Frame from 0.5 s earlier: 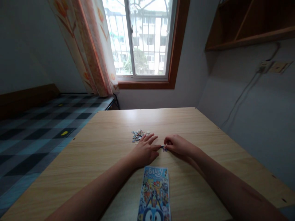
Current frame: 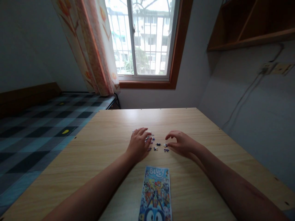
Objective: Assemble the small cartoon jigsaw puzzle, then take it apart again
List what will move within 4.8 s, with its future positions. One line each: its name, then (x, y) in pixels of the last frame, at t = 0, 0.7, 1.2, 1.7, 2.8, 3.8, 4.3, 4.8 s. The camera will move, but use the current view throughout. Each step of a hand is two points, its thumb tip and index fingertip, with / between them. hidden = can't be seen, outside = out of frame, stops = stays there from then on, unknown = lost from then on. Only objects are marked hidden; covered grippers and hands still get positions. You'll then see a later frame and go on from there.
pile of small jigsaw pieces: (147, 138) (150, 140) (154, 139) (153, 139) (155, 141) (157, 142) (150, 143) (145, 146)
left hand: (150, 138)/(151, 135) (154, 149)/(152, 134) (153, 144)/(154, 135) (155, 142)/(153, 132) (153, 137)/(155, 135) (157, 144)/(160, 139) (136, 124)/(141, 124) (121, 121)/(130, 124)
right hand: (168, 145)/(166, 142) (158, 144)/(157, 142) (158, 141)/(157, 138) (156, 141)/(156, 132) (158, 139)/(156, 138) (161, 147)/(158, 135) (156, 152)/(154, 134) (140, 159)/(139, 135)

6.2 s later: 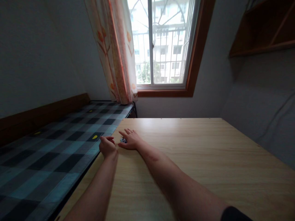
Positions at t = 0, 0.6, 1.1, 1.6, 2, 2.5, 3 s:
pile of small jigsaw pieces: (124, 141) (131, 137) (128, 139) stops
Bluey cartoon picture sheet: (194, 215) (194, 215) outside (120, 178) (106, 181) (101, 181) (101, 181)
left hand: (101, 137)/(113, 138) (133, 137)/(133, 143) (198, 210)/(192, 199) (118, 173)/(124, 166) (105, 176)/(109, 168) (163, 163)/(160, 152) (167, 143)/(161, 136)
right hand: (117, 145)/(119, 131) (186, 143)/(185, 134) (193, 151)/(191, 142) (194, 152)/(192, 144) (194, 152)/(192, 144) (193, 152)/(191, 143) (188, 142)/(188, 136)

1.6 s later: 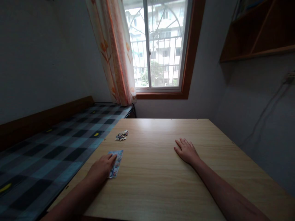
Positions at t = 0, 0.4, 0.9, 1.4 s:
Bluey cartoon picture sheet: (113, 165) (103, 167) (98, 165) (98, 165)
left hand: (112, 161)/(117, 156) (102, 163)/(106, 158) (148, 154)/(148, 147) (155, 139)/(151, 134)
right hand: (175, 148)/(176, 141) (176, 148)/(176, 141) (175, 147)/(175, 140) (172, 140)/(174, 134)

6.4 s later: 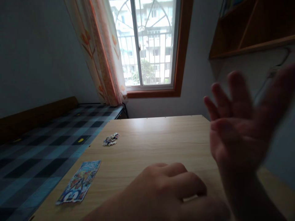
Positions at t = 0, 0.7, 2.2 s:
left hand: outside (145, 153)/(141, 156) (148, 158)/(149, 149)

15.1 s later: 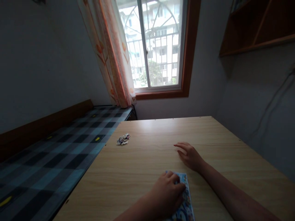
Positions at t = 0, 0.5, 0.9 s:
pile of small jigsaw pieces: (123, 140) (124, 139) (128, 136)
left hand: (184, 200)/(184, 191) (123, 137)/(123, 135) (132, 136)/(132, 133)
right hand: (179, 149)/(174, 145) (176, 178)/(174, 175) (175, 186)/(169, 179)

